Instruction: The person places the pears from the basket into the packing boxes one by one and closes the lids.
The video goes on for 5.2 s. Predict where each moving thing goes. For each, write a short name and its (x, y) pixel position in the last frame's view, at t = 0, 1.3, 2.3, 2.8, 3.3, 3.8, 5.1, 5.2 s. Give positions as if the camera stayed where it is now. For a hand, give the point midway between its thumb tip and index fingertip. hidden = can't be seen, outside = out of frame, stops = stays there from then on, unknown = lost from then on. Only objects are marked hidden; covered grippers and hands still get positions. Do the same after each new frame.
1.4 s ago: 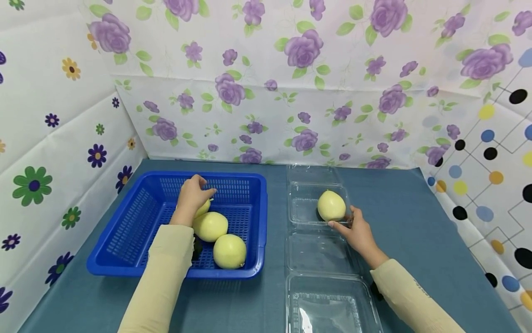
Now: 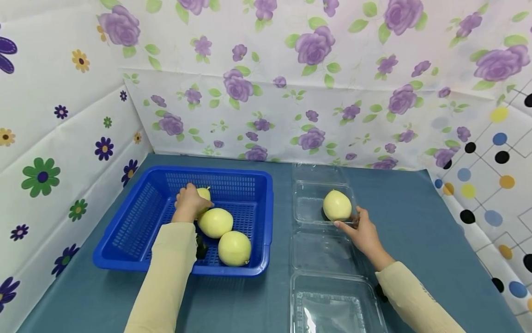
pale yellow pear: (201, 199) (200, 198) (202, 199) (205, 196) (207, 194) (208, 192) (224, 187) (227, 187)
left hand: (200, 192) (198, 196) (203, 199) (206, 195) (207, 192) (207, 187) (224, 182) (225, 181)

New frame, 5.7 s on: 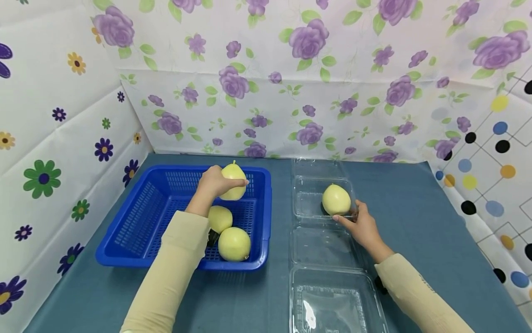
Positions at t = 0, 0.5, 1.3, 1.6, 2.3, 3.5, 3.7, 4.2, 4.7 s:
pale yellow pear: (233, 182) (240, 179) (257, 175) (262, 175) (277, 174) (299, 175) (304, 176) (311, 179) (314, 183)
left hand: (231, 176) (241, 173) (257, 171) (262, 171) (278, 172) (299, 173) (304, 174) (310, 176) (309, 174)

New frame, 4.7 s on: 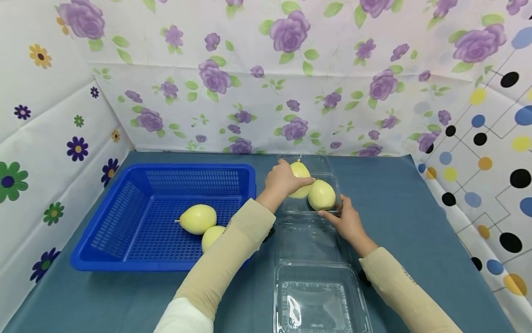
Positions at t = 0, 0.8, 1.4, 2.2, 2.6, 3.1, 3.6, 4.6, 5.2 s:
pale yellow pear: (298, 179) (301, 187) (300, 189) (299, 194) (299, 197) stops
left hand: (293, 170) (298, 179) (298, 183) (297, 182) (296, 184) (295, 183) (295, 183) (291, 163) (276, 158)

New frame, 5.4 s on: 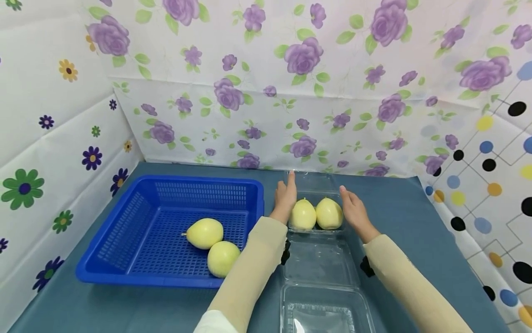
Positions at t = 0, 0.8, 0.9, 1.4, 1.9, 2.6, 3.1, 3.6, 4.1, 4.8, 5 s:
right hand: (338, 187) (339, 183) (340, 183) (340, 181) (340, 181) (343, 179) stops

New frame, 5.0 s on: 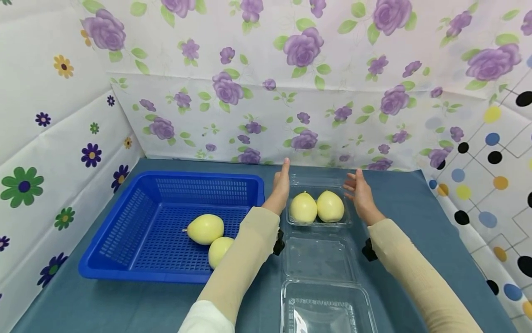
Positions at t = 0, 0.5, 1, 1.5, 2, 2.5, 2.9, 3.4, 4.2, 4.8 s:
left hand: (281, 164) (279, 166) (278, 170) (277, 176) (285, 181) (286, 187) (284, 194) (283, 201) (282, 206) (286, 211)
right hand: (347, 171) (349, 174) (349, 175) (351, 180) (351, 188) (350, 195) (348, 198) (347, 203) (342, 216) (341, 220)

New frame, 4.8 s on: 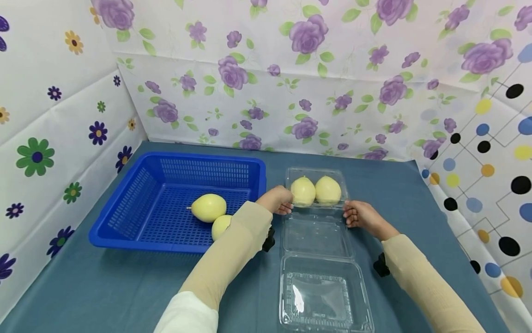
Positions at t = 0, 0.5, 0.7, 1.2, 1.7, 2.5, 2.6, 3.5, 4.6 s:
pale yellow pear: (303, 191) (303, 191) (303, 191) (303, 191) (303, 191) (303, 190) (303, 190) (303, 187) (303, 180)
left hand: (286, 196) (290, 197) (289, 197) (288, 197) (284, 191) (293, 186) stops
right hand: (338, 205) (339, 205) (339, 205) (338, 205) (337, 204) (340, 192) (338, 193) (337, 189) (335, 183)

